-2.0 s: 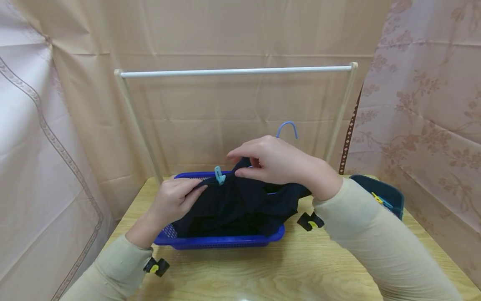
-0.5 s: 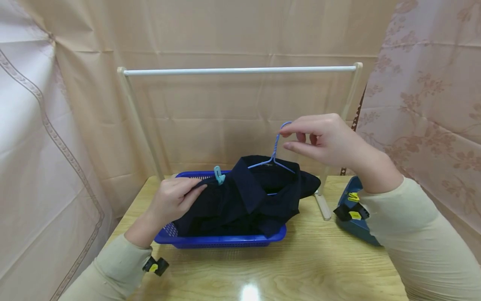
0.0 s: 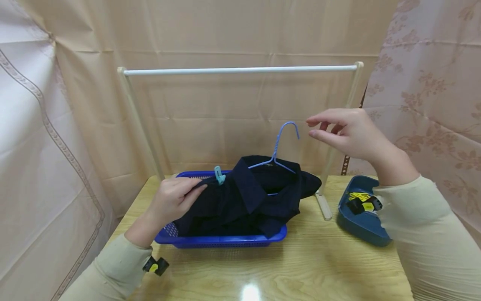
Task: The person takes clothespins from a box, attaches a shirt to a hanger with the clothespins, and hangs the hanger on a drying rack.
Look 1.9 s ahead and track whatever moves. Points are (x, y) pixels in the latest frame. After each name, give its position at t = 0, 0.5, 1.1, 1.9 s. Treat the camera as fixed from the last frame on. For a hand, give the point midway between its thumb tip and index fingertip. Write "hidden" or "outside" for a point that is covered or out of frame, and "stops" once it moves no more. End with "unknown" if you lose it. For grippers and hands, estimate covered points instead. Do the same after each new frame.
right hand: (311, 130) (326, 126) (340, 129) unknown

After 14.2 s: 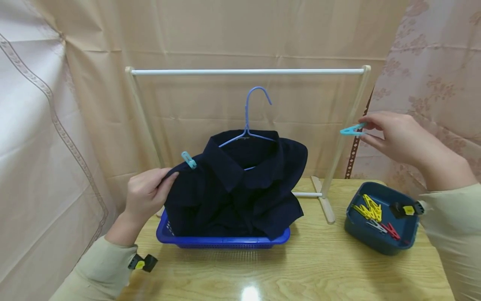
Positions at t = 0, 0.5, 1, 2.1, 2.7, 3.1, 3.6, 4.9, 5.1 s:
turquoise clothespin: (352, 130) (340, 128) (324, 127) (305, 139) (297, 144) stops
right hand: (359, 132) (347, 128) (331, 128) (312, 139) (305, 142) (302, 144) stops

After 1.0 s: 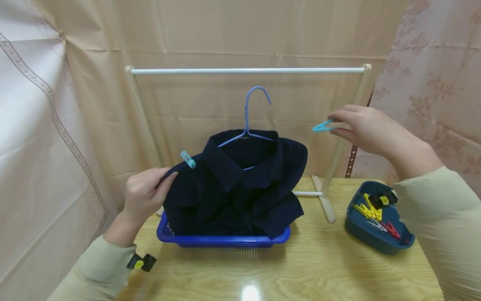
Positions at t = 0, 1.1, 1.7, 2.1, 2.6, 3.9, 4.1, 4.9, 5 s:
turquoise clothespin: (324, 126) (305, 139) (297, 143) (294, 145) (293, 146) (293, 145) (295, 144) stops
right hand: (331, 128) (312, 138) (305, 142) (302, 143) stops

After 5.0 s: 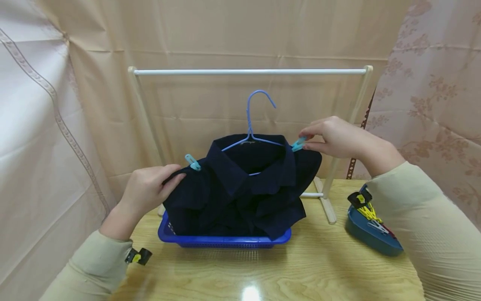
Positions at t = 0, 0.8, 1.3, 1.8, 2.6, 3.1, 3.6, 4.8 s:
dark navy shirt: (238, 191) (237, 193) (238, 193) (237, 193) (233, 188) (229, 185) (225, 181) (215, 179)
blue wire hanger: (250, 135) (251, 139) (253, 141) (256, 142) (241, 133) (231, 128) (218, 123) (198, 118)
turquoise clothespin: (193, 162) (193, 169) (193, 172) (193, 176) (184, 171) (177, 167) (168, 164) (154, 162)
turquoise clothespin: (299, 145) (300, 145) (301, 146) (298, 144) (283, 132) (271, 125) (258, 119) (236, 113)
left hand: (184, 174) (173, 188) (174, 191) (171, 192) (162, 190) (157, 189) (151, 189) (140, 188)
right hand: (302, 144) (303, 144) (305, 144) (307, 139) (336, 135) (338, 144) (329, 159) (302, 196)

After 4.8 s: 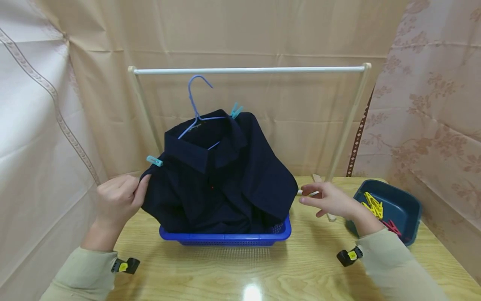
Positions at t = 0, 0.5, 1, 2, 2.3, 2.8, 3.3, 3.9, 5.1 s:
dark navy shirt: (215, 177) (213, 177) (210, 178) (206, 182) stops
blue wire hanger: (198, 117) (193, 117) (191, 118) (186, 120) (188, 120) stops
turquoise clothespin: (236, 111) (232, 111) (228, 112) (223, 115) (224, 115) stops
blue plastic basket: (225, 222) (225, 222) (225, 222) (216, 227) stops
right hand: (302, 194) (288, 210) (282, 213) (275, 218) (274, 218) (288, 204) (300, 188) (303, 182) (276, 174)

